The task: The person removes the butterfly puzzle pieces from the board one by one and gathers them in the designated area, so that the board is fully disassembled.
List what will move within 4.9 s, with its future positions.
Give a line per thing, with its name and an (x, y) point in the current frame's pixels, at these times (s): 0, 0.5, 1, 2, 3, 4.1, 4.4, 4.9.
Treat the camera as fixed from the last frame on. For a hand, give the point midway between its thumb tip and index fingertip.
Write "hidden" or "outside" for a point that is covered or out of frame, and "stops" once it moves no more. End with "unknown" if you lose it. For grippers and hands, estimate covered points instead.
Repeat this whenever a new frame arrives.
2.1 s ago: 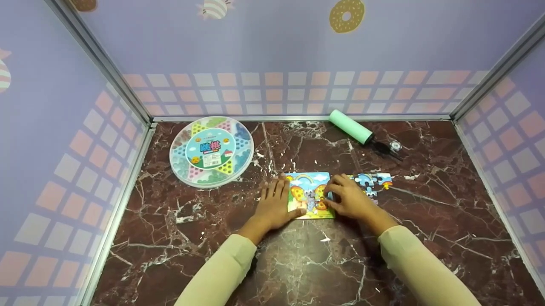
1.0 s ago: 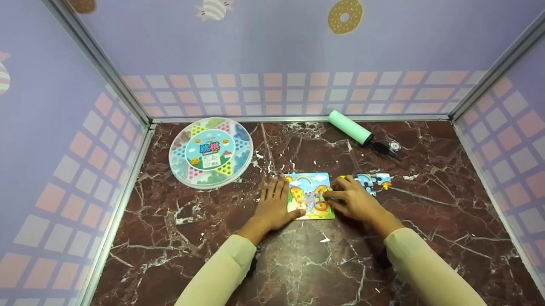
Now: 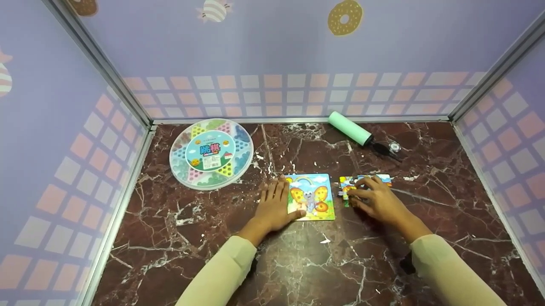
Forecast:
yellow wing puzzle piece: (346, 193) (358, 194) (375, 195) (386, 195) stops
right hand: (345, 193) (361, 194) (375, 195) (388, 194) (390, 193) (390, 197) stops

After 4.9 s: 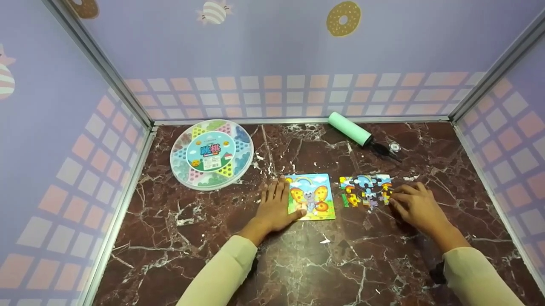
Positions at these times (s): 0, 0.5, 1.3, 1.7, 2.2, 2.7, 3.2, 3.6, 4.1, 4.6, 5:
right hand: (386, 196) (381, 195) (336, 189) (310, 194) (292, 202) (293, 205) (292, 200) (293, 204) (290, 203) stops

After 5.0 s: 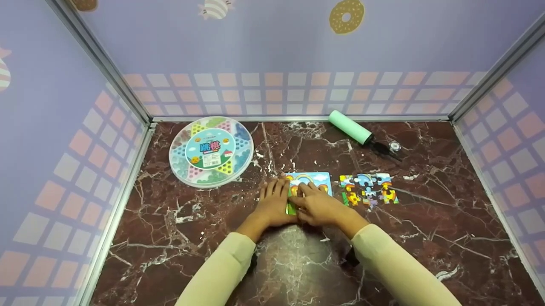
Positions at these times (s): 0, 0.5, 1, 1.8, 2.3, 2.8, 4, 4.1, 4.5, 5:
green corner puzzle piece: (292, 208) (292, 209) (292, 209) (296, 205) (309, 203) (335, 206) (353, 218) stops
right hand: (289, 204) (289, 205) (291, 206) (293, 204) (310, 205) (336, 208) (356, 220) stops

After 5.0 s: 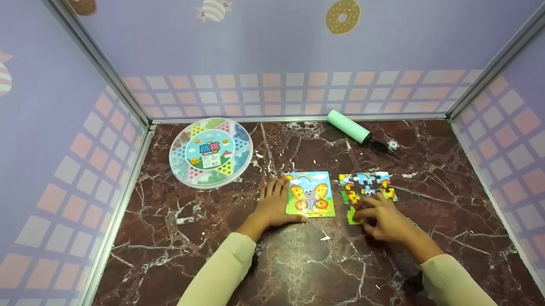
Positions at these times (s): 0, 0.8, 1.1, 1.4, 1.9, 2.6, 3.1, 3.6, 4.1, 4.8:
right hand: (355, 218) (352, 218) (348, 216) (333, 206) (312, 202) (303, 203) (303, 203) (303, 204) (301, 204) (298, 201)

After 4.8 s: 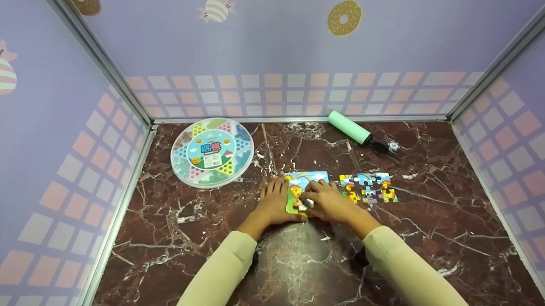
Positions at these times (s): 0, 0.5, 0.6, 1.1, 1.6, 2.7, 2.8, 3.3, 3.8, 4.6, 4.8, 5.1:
butterfly lower body puzzle piece: (305, 204) (304, 203) (304, 203) (305, 203) (306, 203) (314, 205) (318, 204) (342, 206) (366, 211) (367, 216) (366, 216) (374, 214)
right hand: (299, 201) (298, 200) (298, 199) (300, 199) (302, 201) (315, 204) (318, 204) (340, 206) (365, 213) (368, 216) (367, 216) (356, 211)

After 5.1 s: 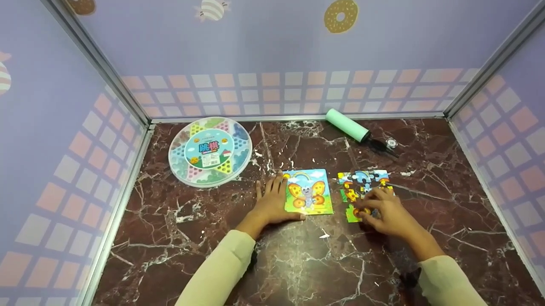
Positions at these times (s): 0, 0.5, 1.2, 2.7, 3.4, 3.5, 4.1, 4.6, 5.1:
green and orange corner puzzle piece: (324, 206) (324, 206) (322, 205) (321, 204) (323, 202) (326, 202) (341, 202) (357, 206) (371, 208)
right hand: (354, 208) (324, 199) (313, 196) (312, 202) (318, 196) (321, 195) (337, 196) (352, 200) (364, 201)

